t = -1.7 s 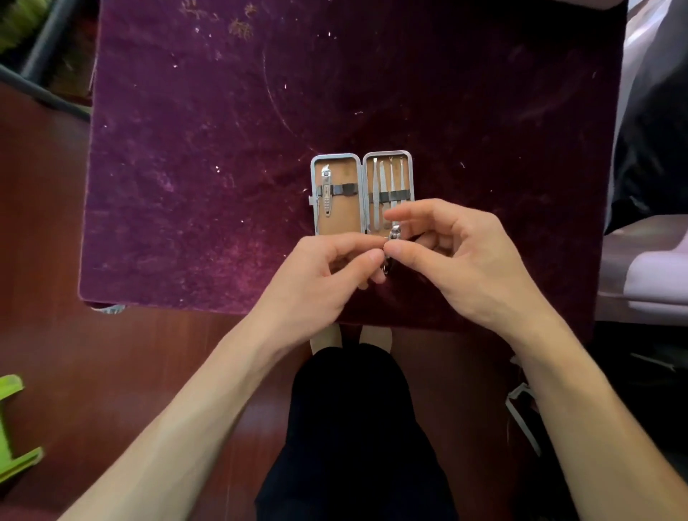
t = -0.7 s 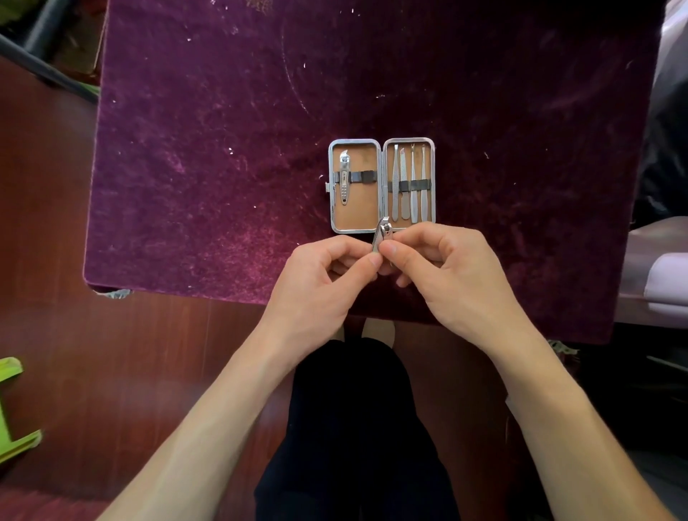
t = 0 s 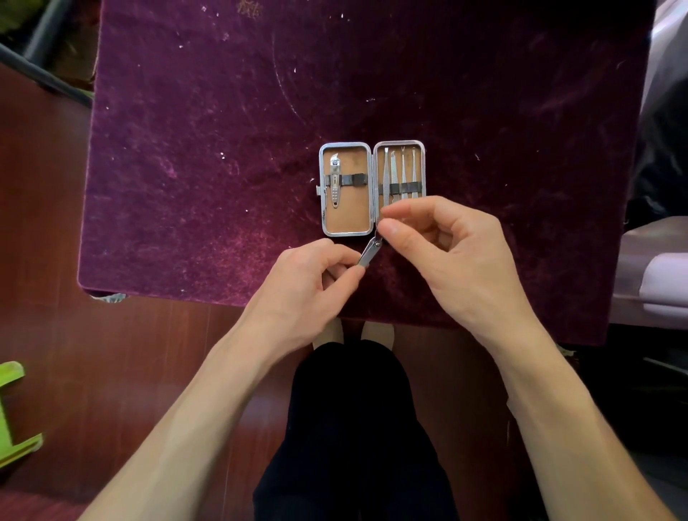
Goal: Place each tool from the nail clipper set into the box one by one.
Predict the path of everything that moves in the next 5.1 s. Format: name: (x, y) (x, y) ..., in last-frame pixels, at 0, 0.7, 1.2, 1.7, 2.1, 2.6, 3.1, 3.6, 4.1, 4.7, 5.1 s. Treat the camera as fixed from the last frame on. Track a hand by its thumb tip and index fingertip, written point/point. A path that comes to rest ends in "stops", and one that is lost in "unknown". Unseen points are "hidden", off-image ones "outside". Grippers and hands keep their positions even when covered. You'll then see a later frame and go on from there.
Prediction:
silver nail clipper: (371, 250) (377, 234) (375, 137) (360, 148) (363, 171) (363, 177) stops
left hand: (360, 269)/(365, 269) (367, 259)/(377, 255) (353, 205)/(318, 152) (369, 225)/(349, 176) (367, 226)/(353, 175) (367, 226)/(357, 175) (364, 221)/(344, 189) (351, 227)/(346, 190) (365, 229)/(343, 172) (323, 190)/(323, 168) (317, 186)/(319, 166)
right hand: (387, 227)/(384, 217) (394, 204)/(397, 190) (386, 83)/(383, 67) (358, 105)/(351, 100) (366, 132)/(360, 127) (366, 156)/(367, 154) (368, 209)/(368, 198) (353, 233)/(360, 210) (372, 224)/(377, 190) (416, 211)/(435, 181) (428, 204)/(427, 192)

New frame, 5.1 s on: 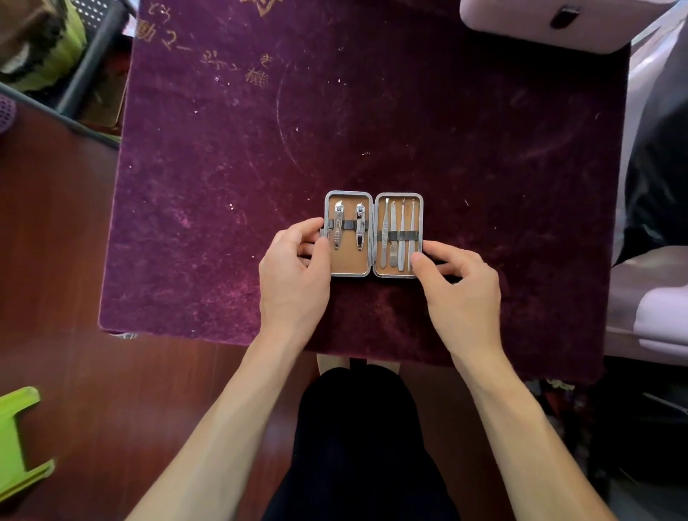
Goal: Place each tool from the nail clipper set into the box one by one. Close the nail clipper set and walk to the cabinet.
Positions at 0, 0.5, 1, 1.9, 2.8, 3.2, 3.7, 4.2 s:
brown manicure set case: (373, 234) (381, 226) (404, 259) (414, 280) hidden hidden hidden outside
left hand: (317, 235)/(319, 216) (349, 233)/(367, 221) (393, 272)/(389, 224) (418, 299)/(407, 264) outside outside outside outside
right hand: (420, 251)/(420, 238) (378, 259)/(394, 233) (424, 273)/(420, 245) (414, 291)/(426, 279) unknown

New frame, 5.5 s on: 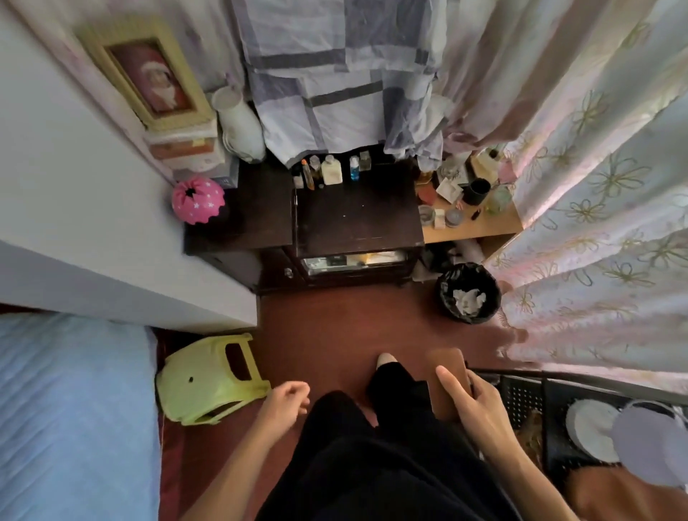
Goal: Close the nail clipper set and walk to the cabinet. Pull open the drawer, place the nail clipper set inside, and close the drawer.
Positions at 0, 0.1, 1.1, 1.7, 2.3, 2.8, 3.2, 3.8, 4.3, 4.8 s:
brown manicure set case: (447, 382) (448, 359) (405, 261) (400, 294) (385, 290) (383, 294) (389, 297) (400, 310) (400, 317) (393, 310)
dark wooden drawer: (358, 277) (358, 277) (358, 277) (358, 277) (358, 277) (358, 277) (359, 280) (360, 288) (359, 291) (357, 295)
left hand: (304, 389)/(309, 392) (297, 392)/(303, 395) (324, 293)/(329, 296) (354, 314)/(358, 314) (348, 286)/(353, 289) (347, 280)/(353, 282) (346, 278)/(349, 281) (349, 291)/(353, 294) (350, 298)/(357, 300) (349, 304)/(356, 306)
right hand: (439, 370)/(435, 386) (440, 346)/(436, 361) (400, 249)/(395, 258) (396, 283)/(395, 296) (383, 285)/(383, 292) (382, 289)/(379, 292) (387, 292)/(385, 296) (399, 306)/(396, 312) (399, 312)/(397, 315) (393, 305)/(394, 304)

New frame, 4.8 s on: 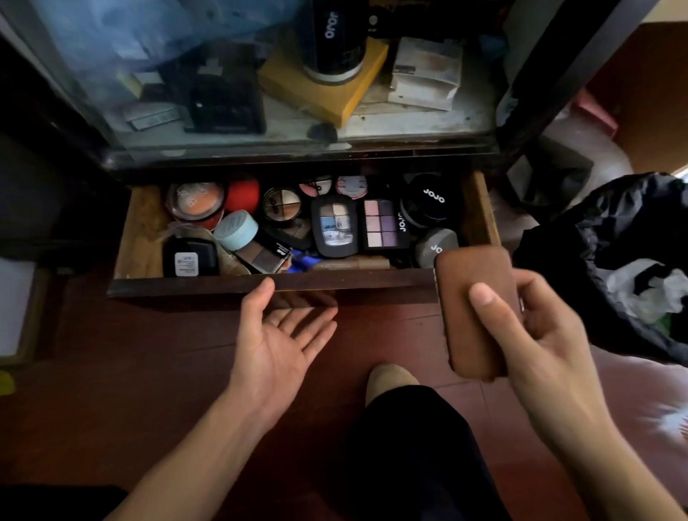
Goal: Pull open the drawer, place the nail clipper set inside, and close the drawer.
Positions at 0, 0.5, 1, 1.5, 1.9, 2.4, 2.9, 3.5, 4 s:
brown manicure set case: (477, 312) (339, 227) (336, 251) (335, 256) (338, 255) (338, 255) (338, 255) (338, 255) hidden
dark wooden drawer: (306, 249) (311, 248) (316, 248) (314, 243) (313, 247) (306, 246) (304, 231) (315, 198) (330, 191)
left hand: (271, 283)/(307, 294) (210, 276)/(253, 296) (218, 280)/(255, 299) (214, 285)/(256, 299) (188, 292)/(244, 303) (180, 294)/(238, 304) (187, 258)/(242, 276) (197, 204)/(234, 236) (215, 188)/(239, 216)
right hand: (498, 284)/(471, 284) (325, 226)/(325, 215) (325, 240)/(316, 243) (325, 244)/(332, 225) (456, 308)/(464, 312) (414, 297)/(453, 305) (410, 257)/(446, 268) (402, 207)/(435, 220) (402, 181)/(434, 198)

